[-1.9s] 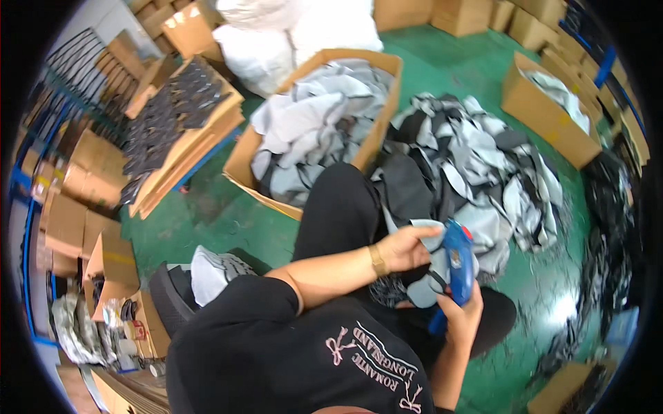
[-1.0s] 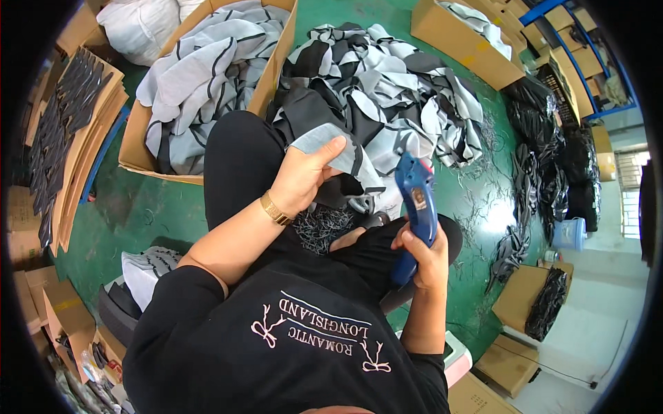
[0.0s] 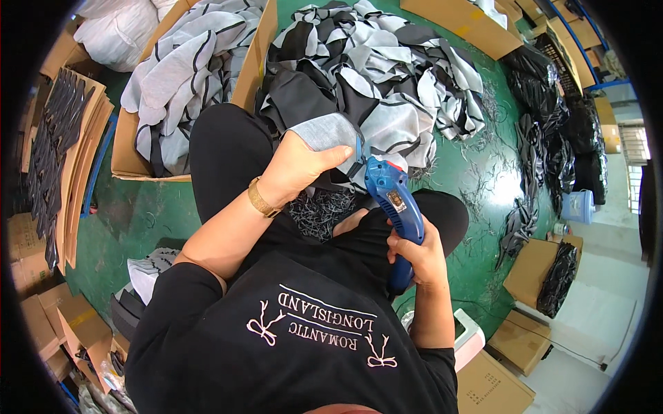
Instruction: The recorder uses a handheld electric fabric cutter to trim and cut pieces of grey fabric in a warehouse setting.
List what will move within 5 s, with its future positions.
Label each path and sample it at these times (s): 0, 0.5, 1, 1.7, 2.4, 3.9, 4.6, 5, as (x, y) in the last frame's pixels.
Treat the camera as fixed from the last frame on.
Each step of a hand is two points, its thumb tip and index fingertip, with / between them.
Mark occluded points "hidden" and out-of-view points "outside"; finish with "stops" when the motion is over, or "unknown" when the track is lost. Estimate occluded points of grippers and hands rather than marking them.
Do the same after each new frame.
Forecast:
blue electric fabric cutter: (398, 205) (385, 151) (408, 203) (404, 209) (385, 153) (397, 164) (390, 206) (391, 202)
grey fabric piece with black trim: (334, 143) (339, 160) (342, 157) (340, 150) (346, 176) (349, 171) (339, 156) (338, 172)
left hand: (351, 147)/(351, 137) (359, 171)/(366, 159) (350, 147)/(354, 137) (355, 167)/(359, 153) (358, 158)/(362, 149) (338, 147)/(346, 147) (339, 151)/(342, 148) (338, 164)/(338, 160)
right hand: (391, 242)/(392, 221) (368, 188)/(385, 169) (400, 237)/(402, 218) (399, 244)/(402, 226) (376, 191)/(384, 174) (388, 197)/(393, 184) (386, 241)/(388, 222) (389, 239)/(390, 221)

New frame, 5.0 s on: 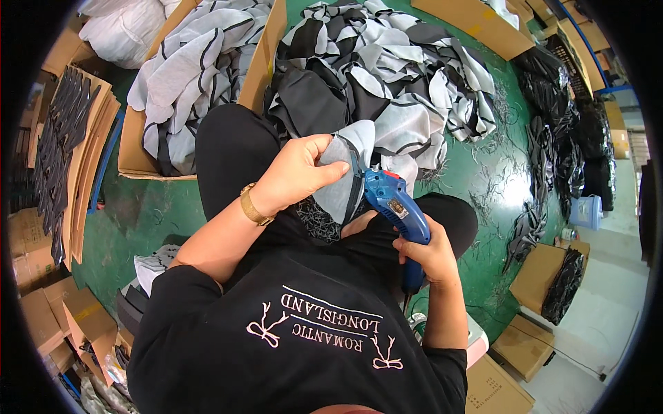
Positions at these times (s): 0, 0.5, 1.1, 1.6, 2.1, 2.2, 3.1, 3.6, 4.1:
blue electric fabric cutter: (400, 208) (401, 212) (399, 202) (388, 197) (440, 166) (442, 163) (445, 167) (449, 148) (439, 157)
grey fabric piece with black trim: (347, 174) (346, 190) (337, 185) (341, 186) (175, 72) (156, 81) (174, 150) stops
grey fabric piece with black trim: hidden hidden hidden hidden hidden hidden (367, 91) (337, 186) (363, 204)
left hand: (346, 169)/(347, 164) (333, 194)/(343, 187) (332, 170)/(342, 164) (330, 178)/(338, 174) (142, 101)/(139, 92) (146, 100)/(136, 89) (359, 73)/(360, 72) (384, 120)/(392, 130) (314, 167)/(349, 180)
right hand: (396, 246)/(399, 227) (398, 249)/(396, 231) (396, 237)/(395, 220) (383, 235)/(383, 217) (428, 197)/(424, 182) (431, 192)/(425, 179) (437, 188)/(430, 179) (432, 186)/(428, 153) (432, 179)/(424, 169)

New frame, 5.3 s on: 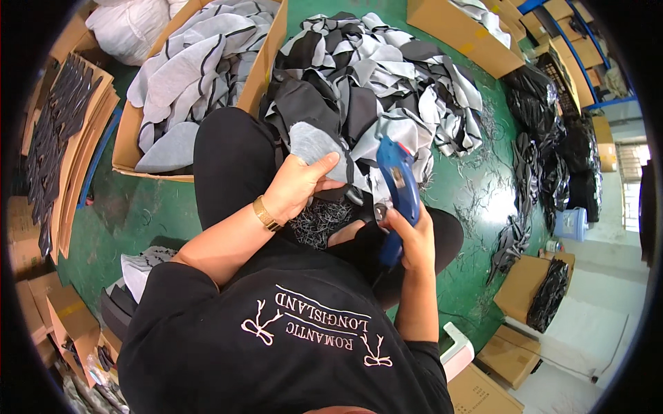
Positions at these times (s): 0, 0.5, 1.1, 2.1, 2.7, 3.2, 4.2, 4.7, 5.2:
blue electric fabric cutter: (401, 184) (380, 217) (384, 213) (400, 200) (386, 222) (388, 162) (391, 219) (406, 212) (388, 219)
grey fabric piece with black trim: (323, 155) (318, 144) (315, 142) (327, 159) (329, 156) (354, 194) (343, 183) (347, 169) (345, 182)
left hand: (336, 156)/(340, 151) (340, 157)/(341, 152) (337, 168)/(338, 154) (336, 155)/(338, 149) (342, 164)/(345, 157) (365, 191)/(371, 173) (363, 162)/(370, 145) (357, 149)/(364, 137) (362, 159)/(367, 138)
right hand: (388, 212)/(392, 200) (374, 248)/(380, 232) (377, 249)/(381, 231) (387, 233)/(389, 218) (380, 254)/(382, 234) (368, 198)/(383, 180) (386, 254)/(379, 240) (401, 244)/(393, 231) (387, 252)/(380, 243)

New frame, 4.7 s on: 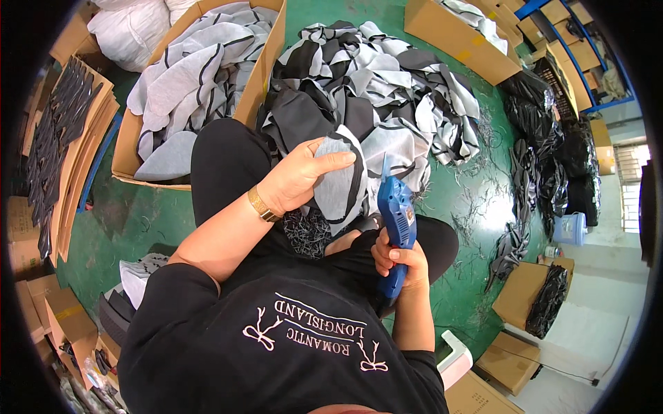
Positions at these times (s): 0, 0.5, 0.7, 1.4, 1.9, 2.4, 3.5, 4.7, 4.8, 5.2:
blue electric fabric cutter: (400, 223) (382, 230) (385, 222) (386, 225) (391, 226) (390, 226) (398, 190) (403, 230) (404, 229) (398, 175)
grey fabric piece with black trim: (340, 181) (338, 194) (341, 190) (337, 180) (331, 185) (326, 188) (341, 177) (332, 165) (331, 168) (352, 186)
left hand: (350, 161)/(357, 149) (354, 171)/(360, 150) (355, 177)/(363, 155) (345, 165)/(345, 160) (339, 178)/(339, 172) (328, 199)/(325, 194) (344, 160)/(354, 157) (350, 188)/(355, 180) (349, 193)/(355, 184) (357, 220)/(369, 203)
right hand: (394, 255)/(387, 242) (380, 263)/(374, 253) (383, 254)/(375, 245) (378, 257)/(384, 240) (384, 261)/(387, 242) (386, 260)/(387, 239) (381, 225)/(390, 207) (396, 265)/(400, 245) (396, 263)/(400, 244) (381, 211)/(392, 197)

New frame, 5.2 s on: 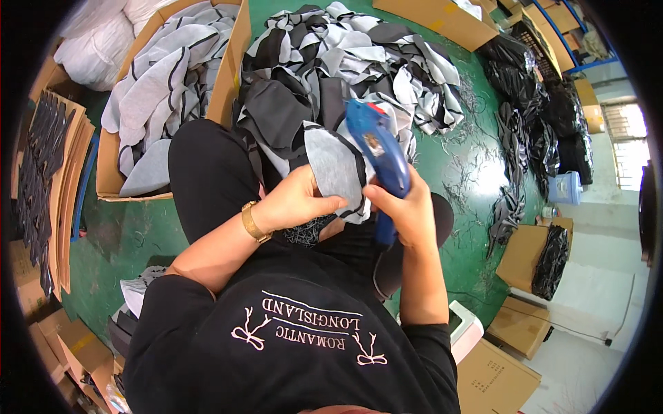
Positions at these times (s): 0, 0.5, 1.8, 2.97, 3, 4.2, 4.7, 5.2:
blue electric fabric cutter: (380, 150) (397, 186) (396, 199) (383, 213) (383, 214) (384, 212) (408, 175) (411, 155)
grey fabric piece with black trim: (334, 168) (337, 169) (338, 161) (329, 161) (329, 162) (319, 201) (311, 172) (159, 140)
left hand: (343, 202)/(354, 183) (341, 163)/(349, 153) (347, 179)/(355, 161) (327, 156)/(333, 151) (327, 156)/(333, 151) (314, 191)/(313, 187) (290, 150)/(297, 144) (184, 90)/(181, 75)
right hand: (367, 190)/(377, 173) (390, 221)/(386, 211) (392, 231)/(384, 218) (380, 247)/(383, 228) (379, 247)/(382, 229) (386, 250)/(383, 228) (400, 207)/(393, 193) (406, 181)/(399, 171)

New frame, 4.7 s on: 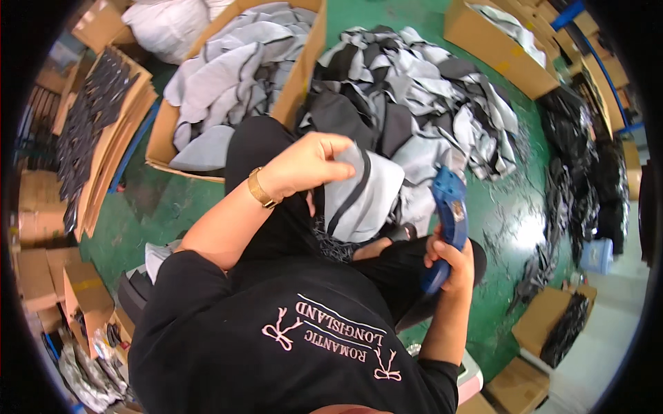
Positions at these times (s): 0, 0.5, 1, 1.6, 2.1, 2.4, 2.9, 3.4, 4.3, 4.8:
blue electric fabric cutter: (453, 215) (459, 196) (466, 201) (460, 196) (448, 184) (416, 181) (427, 185) (413, 234) (423, 235) (447, 184)
grey fabric piece with black trim: (360, 191) (219, 125) stops
grey fabric piece with black trim: hidden hidden (351, 161) (340, 140) (390, 168) (389, 206) (382, 195) (348, 151) (359, 155) (386, 172)
left hand: (348, 168)/(355, 163) (255, 86)/(254, 70) (368, 139)/(358, 125) (351, 116)/(335, 112) (386, 175)/(390, 156) (391, 195)/(405, 184) (385, 183)/(392, 187) (377, 161)/(381, 162) (386, 179)/(389, 175) (391, 207)/(399, 186)
right hand: (438, 245)/(435, 230) (450, 221)/(445, 209) (457, 224)/(450, 213) (450, 220)/(447, 208) (432, 209)/(435, 192) (394, 217)/(412, 194) (414, 223)/(425, 201) (400, 268)/(408, 251) (409, 268)/(416, 251) (418, 219)/(433, 205)

